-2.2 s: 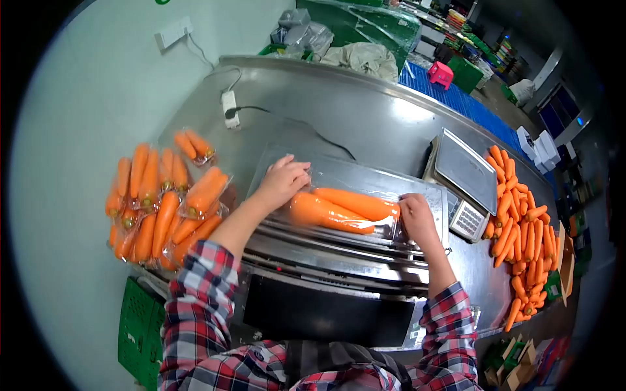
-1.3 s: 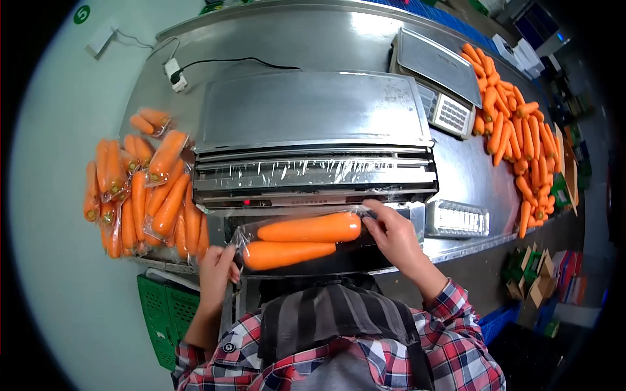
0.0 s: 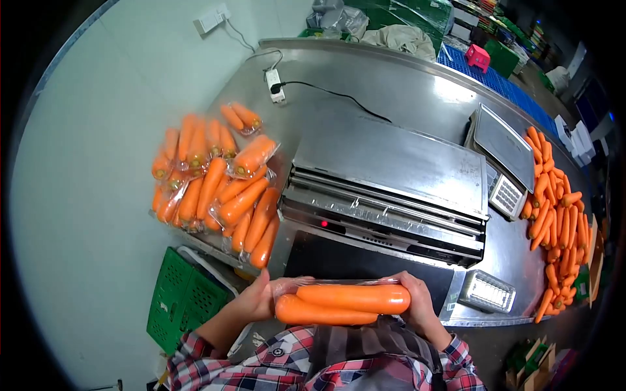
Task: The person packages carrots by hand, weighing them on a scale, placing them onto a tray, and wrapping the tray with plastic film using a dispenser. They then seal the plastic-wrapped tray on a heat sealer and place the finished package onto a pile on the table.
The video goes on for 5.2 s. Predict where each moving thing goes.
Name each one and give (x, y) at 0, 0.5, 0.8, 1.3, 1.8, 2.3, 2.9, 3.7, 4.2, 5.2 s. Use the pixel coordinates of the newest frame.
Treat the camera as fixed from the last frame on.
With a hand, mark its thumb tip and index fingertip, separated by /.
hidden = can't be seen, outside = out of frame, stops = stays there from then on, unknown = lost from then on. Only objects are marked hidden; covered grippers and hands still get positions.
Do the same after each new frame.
film-wrapped tray of two carrots: (340, 302) (310, 170) stops
clear plastic tray: (488, 292) (488, 292) (485, 293) (502, 292) (508, 264) (503, 254) (501, 256) (517, 258) (506, 258) (508, 261)
orange carrot: hidden (542, 230) (542, 230) (542, 230) (547, 228) (539, 177) (530, 169) (538, 173) (518, 255) (515, 262)
orange carrot: hidden (539, 218) (539, 218) (539, 218) (539, 218) (539, 218) (539, 218) (539, 218) (539, 218) (514, 257)
left hand: (297, 290)/(311, 286) (280, 153)/(282, 146) (314, 163)/(308, 150) (504, 291)/(513, 271) (496, 270)/(497, 266) (491, 271)/(493, 263) (491, 266)/(491, 259) (505, 263)/(512, 251) (496, 263)/(504, 240) (494, 262)/(500, 244)
right hand: (403, 272)/(379, 281) (476, 279)/(472, 272) (483, 312)/(484, 303) (502, 303)/(505, 300) (542, 239)/(542, 241) (541, 198)/(543, 194) (539, 210)/(543, 203) (534, 186)/(530, 190) (526, 259)/(522, 254) (522, 272)/(526, 257)

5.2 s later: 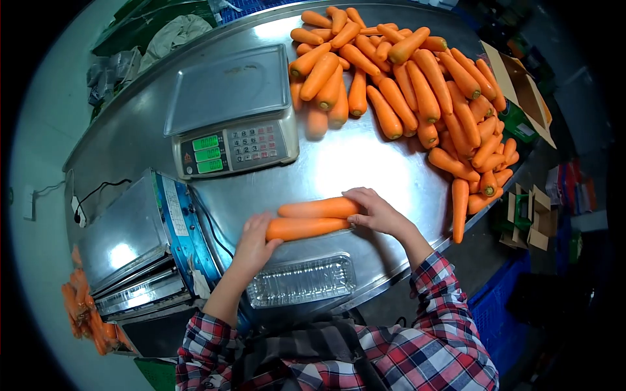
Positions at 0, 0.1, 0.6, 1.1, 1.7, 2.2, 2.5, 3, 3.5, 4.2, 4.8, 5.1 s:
clear plastic tray: (313, 221) (311, 221) (311, 220) (311, 219) (310, 220) (308, 220) (312, 220) (308, 222) (124, 258) (106, 264) stops
orange carrot: (306, 228) (306, 229) (305, 229) (304, 228) (306, 228) (305, 229) (307, 228) (306, 229) (125, 266) (106, 272) stops
orange carrot: (320, 208) (318, 209) (316, 208) (316, 208) (316, 208) (315, 208) (317, 209) (317, 209) (127, 240) (108, 250) stops
sheet of clear plastic film: hidden hidden hidden hidden hidden hidden hidden hidden hidden (120, 300) (79, 257) (106, 262)
left hand: (278, 243)/(271, 216) (279, 243)/(271, 217) (278, 243)/(273, 217) (276, 246)/(267, 216) (277, 242)/(274, 215) (267, 223)/(261, 209) (277, 231)/(272, 214) (267, 222)/(269, 216) (95, 270)/(99, 257) (103, 306)/(103, 309) (59, 258)/(64, 263) (87, 256)/(89, 256)
right hand: (349, 220)/(343, 195) (350, 221)/(344, 196) (359, 210)/(363, 193) (360, 210)/(359, 202) (362, 211)/(359, 204) (357, 211)/(358, 193) (352, 218)/(347, 195) (360, 216)/(360, 214) (160, 248)/(162, 237) (146, 288)/(153, 290) (90, 215)/(93, 218) (112, 234)/(117, 232)

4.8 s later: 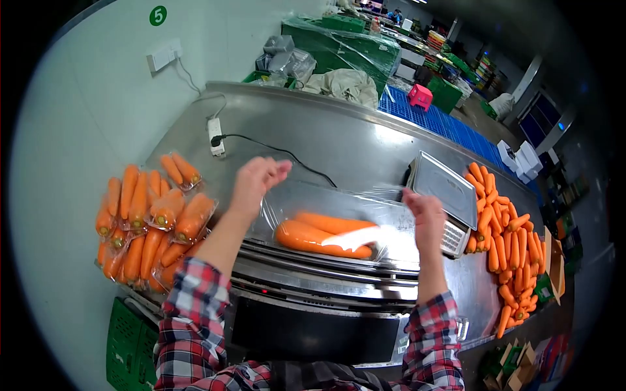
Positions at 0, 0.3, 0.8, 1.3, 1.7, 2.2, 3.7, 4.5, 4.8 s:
clear plastic tray: (328, 236) (330, 237) (329, 270) (300, 350) (318, 386) (304, 375) hidden hidden hidden
orange carrot: (321, 241) (321, 242) (318, 279) (296, 360) outside (298, 386) hidden hidden hidden
orange carrot: (336, 227) (339, 228) (343, 259) (304, 341) (323, 389) (313, 369) hidden hidden hidden
clear plastic tray: hidden hidden hidden hidden hidden hidden (430, 324) (438, 293) (436, 296)
sheet of clear plastic film: (337, 207) (330, 234) (329, 267) (301, 345) (321, 384) (303, 375) hidden hidden hidden
left hand: (274, 168)/(275, 180) (296, 205)/(289, 205) (271, 239)/(264, 244) (244, 349)/(244, 363) (243, 381)/(255, 364) (306, 346)/(333, 356) (323, 233)/(316, 220) (440, 306)/(443, 301) (437, 314)/(435, 306)
right hand: (419, 204)/(414, 207) (383, 225)/(381, 226) (397, 268)/(393, 281) (363, 327)/(368, 325) (317, 380)/(305, 381) (356, 327)/(323, 334) (441, 341)/(445, 338) (486, 252)/(487, 248) (479, 219)/(488, 211)

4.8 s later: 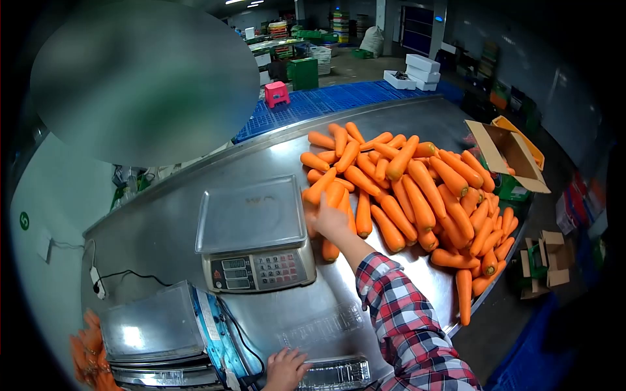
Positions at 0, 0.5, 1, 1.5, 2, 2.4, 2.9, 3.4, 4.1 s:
orange carrot: (311, 210) (300, 202) (260, 239) (260, 239) (285, 260) (320, 337) (319, 337) (313, 335) (309, 360)
orange carrot: (334, 195) (334, 195) (334, 195) (334, 195) (334, 195) (334, 195) (329, 199) (358, 225) (300, 325)
left hand: (307, 366)/(303, 356) (311, 375)/(307, 361) (314, 373)/(312, 364) (321, 379)/(322, 369) (293, 364)/(280, 345) (303, 357)/(293, 334) (303, 360)/(294, 337) (304, 340)/(288, 317) (302, 341)/(304, 332)
right hand: (309, 216)/(324, 193) (316, 224)/(306, 214) (310, 234)/(318, 215) (316, 233)/(325, 213) (311, 271)/(302, 257) (336, 336)/(328, 323) (322, 220)/(323, 204) (394, 211)/(383, 212) (334, 348)/(327, 319)

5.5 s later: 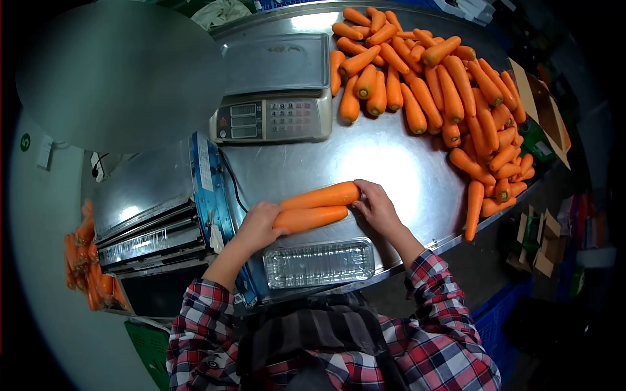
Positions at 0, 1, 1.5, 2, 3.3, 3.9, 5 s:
clear plastic tray: (315, 209) (270, 192) (126, 204) (124, 207) (131, 207) (132, 202) (164, 308)
orange carrot: (310, 219) (245, 209) (118, 216) (114, 220) (122, 218) (126, 216) (150, 319)
orange carrot: (321, 197) (276, 177) (124, 194) (122, 197) (132, 196) (135, 188) (157, 300)
sheet of clear plastic film: hidden hidden (156, 237) (156, 237) (147, 203) (144, 198) (171, 303)
left hand: (286, 234)/(283, 211) (193, 205)/(197, 191) (96, 217)/(102, 213) (100, 224)/(102, 213) (101, 205)/(100, 203) (106, 198)/(109, 196) (138, 318)/(145, 326)
right hand: (359, 202)/(358, 183) (340, 190)/(343, 195) (133, 190)/(140, 172) (131, 205)/(126, 186) (142, 179)/(147, 178) (133, 183)/(138, 189) (167, 281)/(168, 278)

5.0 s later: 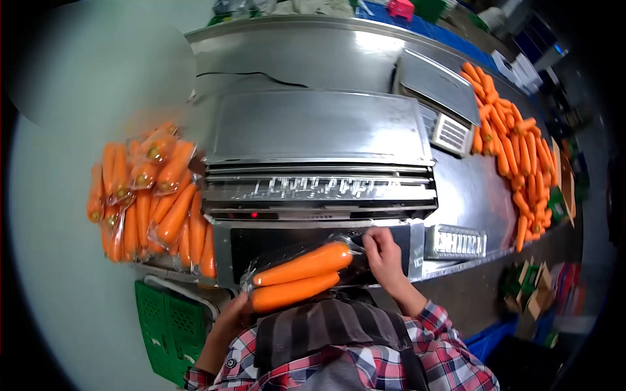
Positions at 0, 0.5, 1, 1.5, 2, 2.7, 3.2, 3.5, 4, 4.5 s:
clear plastic tray: (298, 278) (323, 311) (300, 294) (137, 148) (162, 164) hidden hidden hidden hidden hidden
orange carrot: (294, 291) (306, 324) (286, 312) (122, 145) hidden hidden hidden hidden hidden hidden
orange carrot: (304, 265) (334, 318) (307, 287) (140, 154) hidden hidden hidden hidden hidden hidden
clear plastic tray: hidden hidden hidden hidden (453, 248) (483, 213) (472, 216) (472, 217) (476, 207) (477, 200)
orange carrot: (535, 154) (535, 154) (535, 154) (535, 154) (535, 154) (535, 154) (533, 147) (529, 138) (470, 99) (478, 102)
sheet of clear plastic film: (301, 272) (321, 305) (301, 291) (138, 148) (162, 164) hidden hidden hidden hidden hidden
left hand: (242, 291)/(246, 303) (228, 291)/(238, 277) (237, 258)/(289, 262) (92, 186)/(107, 169) (157, 128)/(155, 124) (467, 219)/(471, 213) (459, 214)/(461, 204) (458, 218)/(457, 209) (456, 218)/(455, 206) (460, 209)/(459, 204)
right hand: (367, 239)/(369, 235) (319, 317)/(301, 314) (371, 253)/(344, 255) (405, 212)/(395, 197) (451, 266)/(451, 258) (486, 223)/(489, 217) (531, 155)/(534, 156) (528, 141)/(530, 145) (474, 110)/(477, 107) (498, 116)/(500, 110)

